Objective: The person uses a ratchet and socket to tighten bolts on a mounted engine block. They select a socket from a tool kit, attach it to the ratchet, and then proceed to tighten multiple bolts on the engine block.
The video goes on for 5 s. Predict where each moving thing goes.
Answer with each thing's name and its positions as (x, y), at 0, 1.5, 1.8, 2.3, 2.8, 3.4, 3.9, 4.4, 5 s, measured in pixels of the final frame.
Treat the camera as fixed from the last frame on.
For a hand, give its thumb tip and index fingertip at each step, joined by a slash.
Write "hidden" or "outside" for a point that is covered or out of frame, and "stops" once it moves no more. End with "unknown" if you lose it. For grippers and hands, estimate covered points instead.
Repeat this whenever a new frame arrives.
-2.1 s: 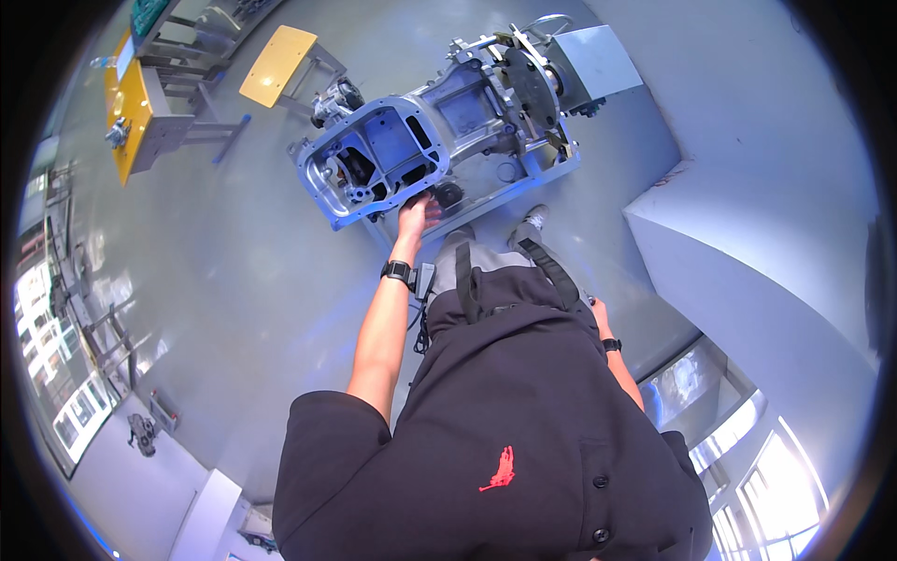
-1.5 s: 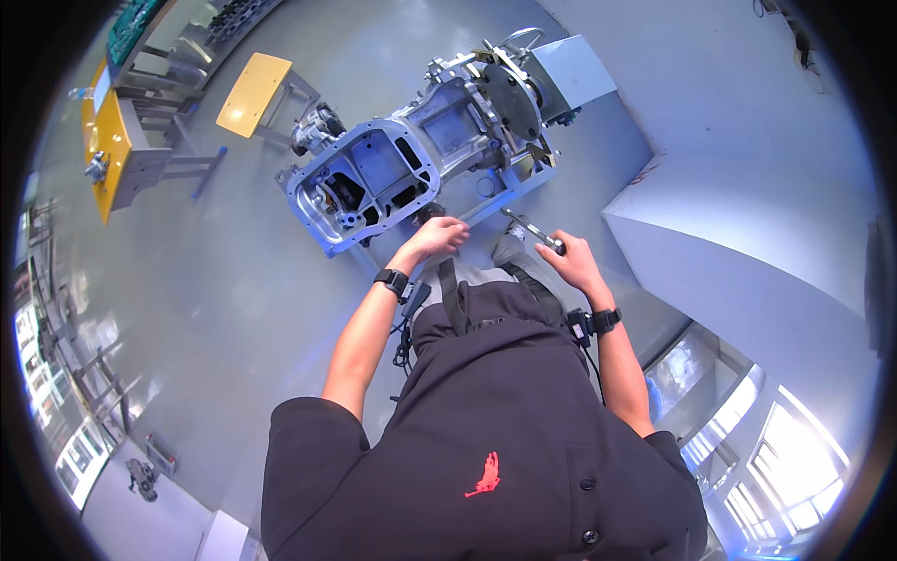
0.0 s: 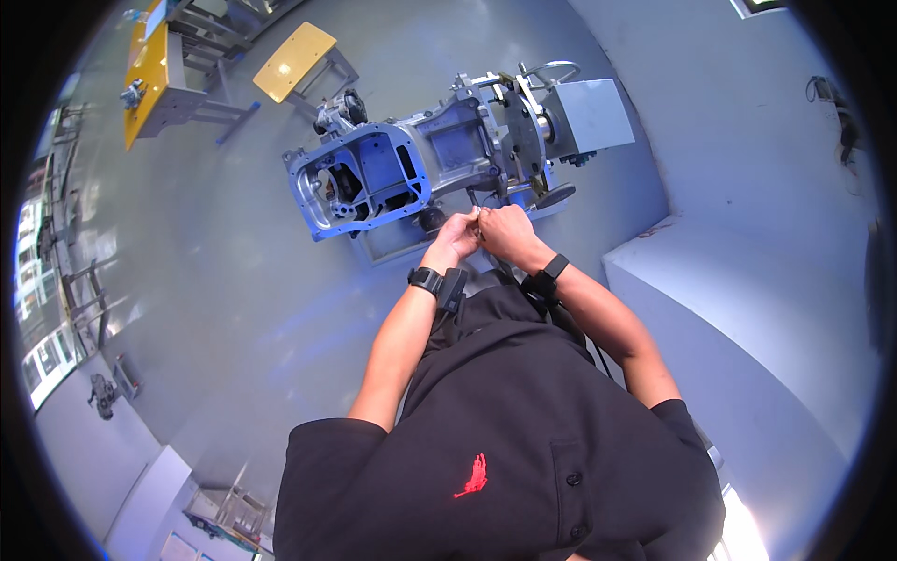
ratchet wrench with black handle: (493, 252) (524, 211) (527, 211) (537, 220) (537, 206) (527, 188) (525, 184) (522, 201) (539, 189)
left hand: (476, 201)/(486, 205) (495, 180)/(503, 183) (498, 179)/(507, 184) (494, 175)/(503, 179) (491, 180)/(497, 183) (482, 179)/(489, 180) (482, 173)/(487, 179) (489, 175)/(498, 181) (492, 180)/(500, 182)
right hand: (484, 233)/(492, 219) (494, 202)/(504, 199) (498, 202)/(503, 200) (509, 188)/(503, 187) (489, 196)/(499, 188) (484, 206)/(489, 183) (478, 191)/(485, 177) (488, 198)/(492, 166) (497, 199)/(493, 164)

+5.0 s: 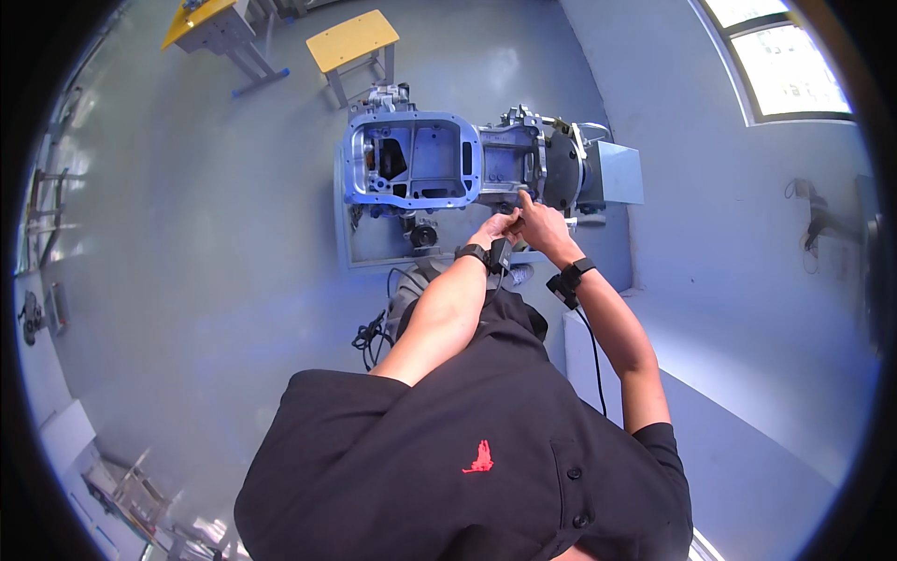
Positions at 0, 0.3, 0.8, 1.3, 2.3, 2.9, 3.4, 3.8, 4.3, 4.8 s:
ratchet wrench with black handle: (561, 222) (522, 257) (526, 257) (528, 255) (531, 255) (560, 217) stops

